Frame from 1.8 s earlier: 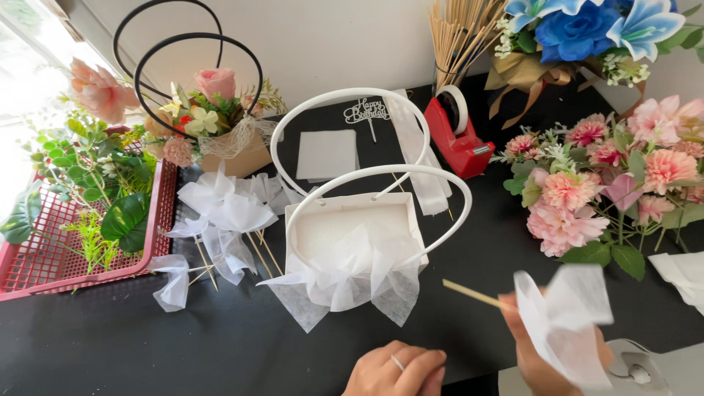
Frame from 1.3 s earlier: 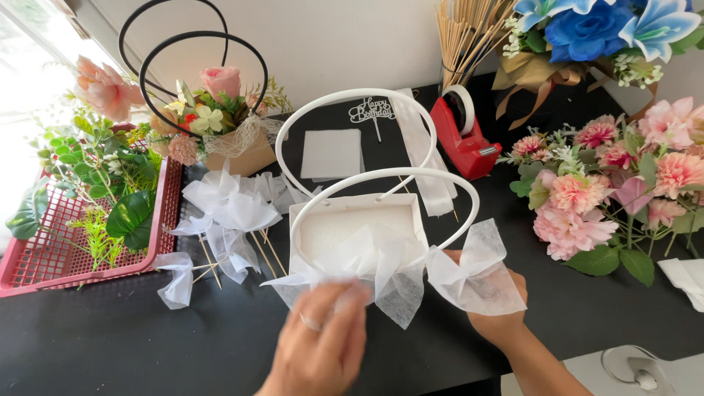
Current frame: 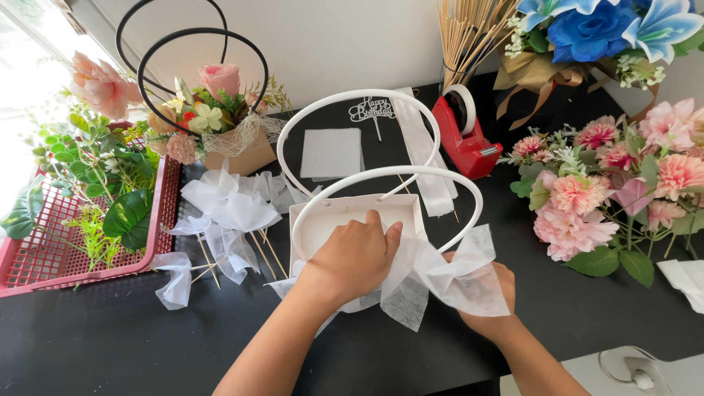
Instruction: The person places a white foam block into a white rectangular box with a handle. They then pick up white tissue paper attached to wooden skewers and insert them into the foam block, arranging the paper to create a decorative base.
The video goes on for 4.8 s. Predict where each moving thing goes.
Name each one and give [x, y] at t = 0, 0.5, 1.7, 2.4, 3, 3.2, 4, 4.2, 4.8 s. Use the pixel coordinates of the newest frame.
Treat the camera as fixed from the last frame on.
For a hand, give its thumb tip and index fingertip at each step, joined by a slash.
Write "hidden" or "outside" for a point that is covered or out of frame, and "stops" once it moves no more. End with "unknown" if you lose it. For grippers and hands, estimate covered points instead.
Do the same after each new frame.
white tissue paper on a skewer: [462, 276] [460, 282] [443, 276] [439, 272] [439, 273] [440, 274] [438, 271] [442, 272] [440, 266]
left hand: [395, 228]/[371, 241] [395, 225]/[370, 246] [394, 228]/[371, 252] [395, 229]/[370, 253] [392, 229]/[368, 253] [393, 229]/[368, 253] [397, 232]/[371, 252] [394, 231]/[370, 251] [437, 273]/[421, 267]
right hand: [440, 282]/[437, 261] [440, 285]/[440, 266] [430, 275]/[430, 267] [426, 264]/[430, 267] [431, 268]/[432, 272] [425, 267]/[435, 265] [417, 264]/[427, 270] [418, 265]/[426, 265] [440, 298]/[445, 285]

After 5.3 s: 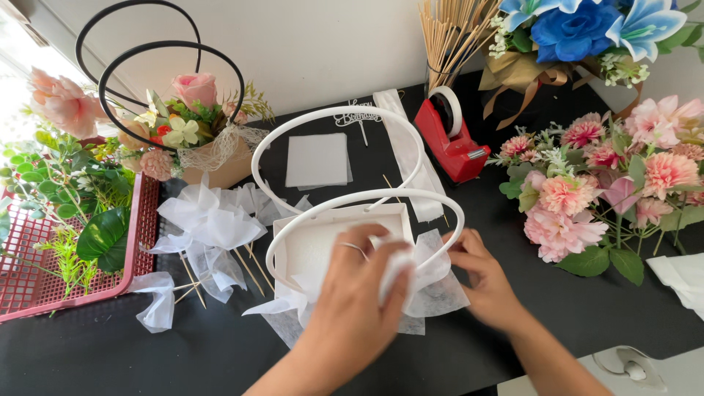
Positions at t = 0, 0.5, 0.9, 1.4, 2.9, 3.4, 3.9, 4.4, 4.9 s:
white box with loop handles: [343, 251] [364, 253] [356, 254] [360, 253] [362, 247] [367, 250] [359, 260] [358, 253] [358, 253]
white tissue paper on a skewer: [427, 280] [418, 303] [418, 303] [361, 333] [373, 333] [366, 341] [355, 347] [350, 340] [358, 339]
left hand: [407, 269]/[403, 247] [337, 245]/[335, 254] [301, 347]/[327, 320] [399, 357]/[338, 318] [340, 386]/[303, 382] [329, 356]/[326, 333] [338, 354]/[342, 331] [346, 349]/[344, 325] [352, 339]/[348, 328]
right hand: [438, 276]/[427, 265] [425, 281]/[419, 276] [409, 326]/[392, 330] [369, 331]/[369, 329] [370, 321]/[383, 326] [371, 319]/[389, 318] [410, 371]/[379, 319] [367, 341]/[374, 337] [391, 318]/[370, 306]

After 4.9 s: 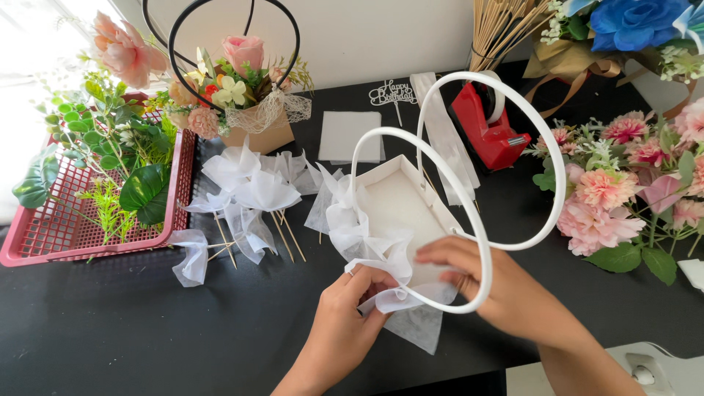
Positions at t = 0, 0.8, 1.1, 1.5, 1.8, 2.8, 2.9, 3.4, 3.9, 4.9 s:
white tissue paper on a skewer: [405, 299] [406, 298] [406, 296] [405, 301] [404, 303] [343, 268] stops
white tissue paper on a skewer: [251, 233] [251, 233] [251, 233] [251, 233] [251, 233] [251, 233] [251, 233] [248, 235] [224, 244] [467, 362]
left hand: [396, 299]/[394, 288] [406, 298]/[395, 288] [407, 297]/[394, 286] [387, 304]/[384, 299] [381, 304]/[382, 297] [316, 257]/[336, 246] [266, 248]/[276, 233] [225, 267]/[218, 256] [196, 293]/[202, 294] [428, 367]/[429, 365]
right hand: [439, 281]/[416, 270] [411, 285]/[427, 285] [412, 285]/[418, 290] [445, 300]/[415, 271] [421, 316]/[415, 289] [428, 258]/[402, 236] [457, 271]/[436, 247] [470, 283]/[465, 256] [469, 284]/[468, 271] [449, 359]/[457, 364]

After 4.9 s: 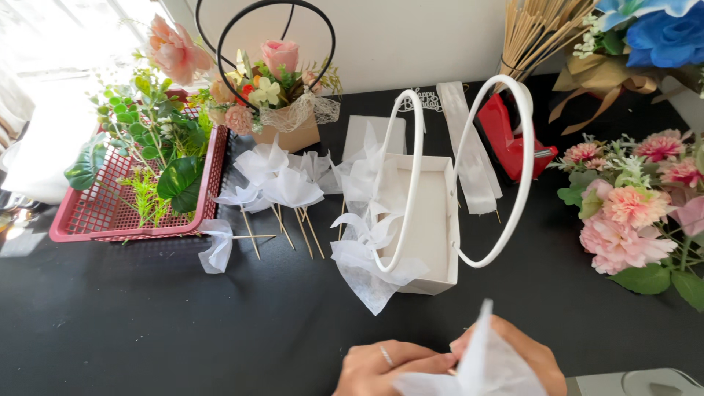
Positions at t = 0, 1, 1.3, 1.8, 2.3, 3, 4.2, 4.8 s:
white box with loop handles: [416, 225] [418, 224] [419, 224] [418, 222] [418, 221] [419, 220] [418, 219] [429, 245]
white tissue paper on a skewer: [484, 365] [432, 297] [418, 287] [414, 287] [416, 291] [418, 294] [409, 285] [368, 274]
left hand: [444, 366]/[446, 364] [372, 270]/[374, 269] [352, 282]/[369, 272] [368, 299]/[351, 272] [406, 283]/[387, 250] [420, 284]/[403, 251] [426, 296]/[415, 266] [366, 274]/[359, 245]
right hand: [465, 361]/[473, 365] [426, 303]/[436, 288] [418, 291]/[422, 278] [421, 295]/[419, 280] [428, 297]/[421, 286] [426, 293]/[416, 275] [422, 277]/[428, 282] [447, 268]/[430, 266]

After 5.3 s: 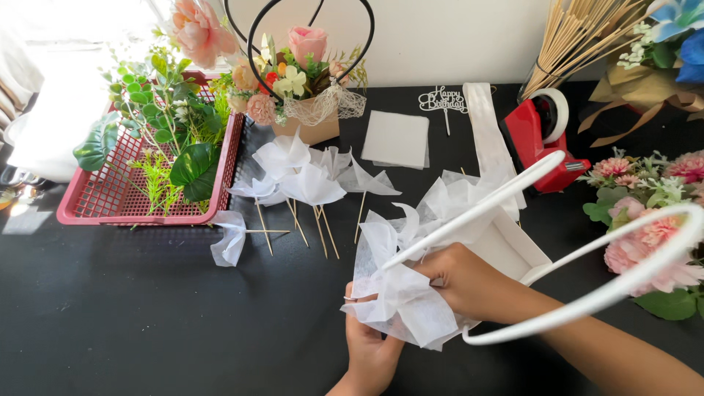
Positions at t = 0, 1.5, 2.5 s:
right hand: [401, 298]/[403, 301] [411, 300]/[406, 302] [412, 301]/[423, 298]

